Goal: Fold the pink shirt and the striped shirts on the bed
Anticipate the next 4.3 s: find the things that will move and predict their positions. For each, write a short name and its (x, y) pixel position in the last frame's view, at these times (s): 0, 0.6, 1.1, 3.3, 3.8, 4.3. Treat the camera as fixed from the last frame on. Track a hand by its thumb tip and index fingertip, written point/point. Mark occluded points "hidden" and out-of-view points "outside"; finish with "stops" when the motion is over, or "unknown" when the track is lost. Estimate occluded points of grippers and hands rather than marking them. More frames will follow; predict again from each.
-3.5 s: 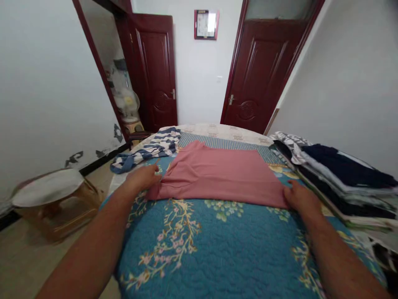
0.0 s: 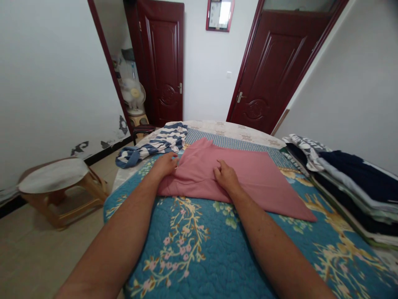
left hand: (177, 160)/(178, 159) (176, 177)/(170, 176) (215, 185)/(221, 178) unknown
right hand: (216, 168)/(217, 160) (223, 181)/(221, 176) (240, 182)/(237, 174) (312, 214)/(310, 215) (317, 214)/(315, 217) (328, 218)/(321, 218)

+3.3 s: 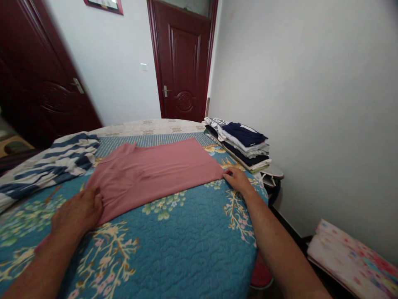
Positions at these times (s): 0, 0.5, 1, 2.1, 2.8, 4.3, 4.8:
pink shirt: (155, 170) (157, 170) (158, 171) (155, 174) (158, 173) (164, 183) (159, 176)
right hand: (225, 174)/(224, 176) (228, 173)/(227, 175) (233, 172)/(231, 174) (202, 165)/(205, 161) (207, 164)/(211, 158) (195, 138)/(195, 139) (199, 137)/(198, 136)

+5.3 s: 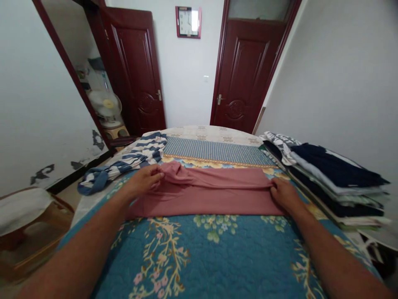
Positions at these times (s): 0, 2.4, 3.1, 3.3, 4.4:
left hand: (166, 176)/(163, 178) (162, 166)/(163, 169) (168, 171)/(168, 165) (161, 173)/(162, 172) (188, 192)/(191, 184)
right hand: (273, 186)/(270, 186) (268, 167)/(268, 168) (265, 171)/(265, 170) (270, 176)/(267, 171) (233, 187)/(231, 180)

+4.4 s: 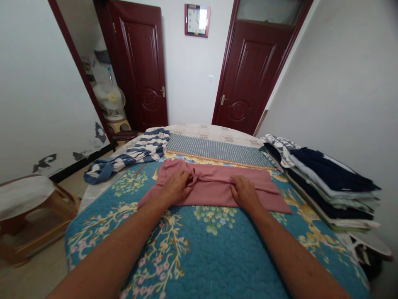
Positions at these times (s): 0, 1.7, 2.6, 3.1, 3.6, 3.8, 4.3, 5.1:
left hand: (189, 188)/(193, 180) (163, 164)/(164, 163) (164, 164)/(163, 166) (164, 165)/(164, 161) unknown
right hand: (233, 185)/(231, 179) (202, 191)/(200, 191) (198, 163)/(197, 165) (197, 165)/(197, 167) (200, 169)/(197, 164) (199, 184)/(196, 178) (202, 191)/(198, 180) (202, 191)/(197, 183)

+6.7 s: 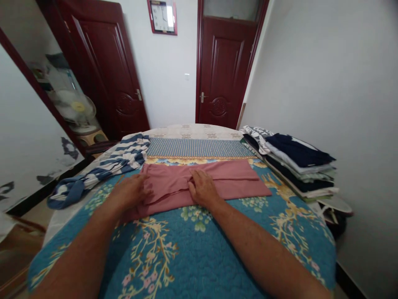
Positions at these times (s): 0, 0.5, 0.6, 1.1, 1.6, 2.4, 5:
left hand: (150, 190)/(151, 179) (183, 185)/(182, 173) (183, 185)/(182, 174) (184, 186)/(185, 175) (183, 189)/(195, 179) (191, 188)/(196, 181) (139, 175)/(138, 176)
right hand: (190, 184)/(189, 172) (224, 177)/(221, 178) (228, 176)/(225, 178) (240, 174)/(238, 174) (255, 172)/(252, 171) (262, 172)/(257, 172) (252, 167)/(251, 167)

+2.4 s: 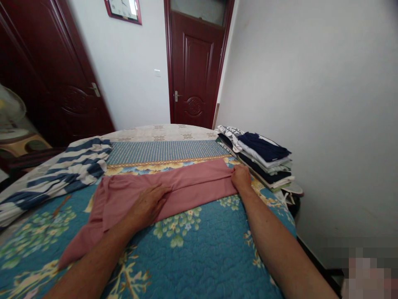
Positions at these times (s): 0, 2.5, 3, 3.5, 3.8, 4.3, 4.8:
pink shirt: (169, 193) (165, 195) (166, 195) (156, 199) (152, 200) (146, 202) (147, 202)
left hand: (165, 199)/(172, 190) (95, 193)/(95, 194) (95, 194)/(96, 194) (96, 194)/(99, 193) stops
right hand: (237, 170)/(233, 171) (228, 167)/(227, 167) (229, 172)/(227, 172) (211, 165)/(211, 165) (181, 187)/(178, 182) (185, 180)/(180, 179) (191, 177)/(185, 165)

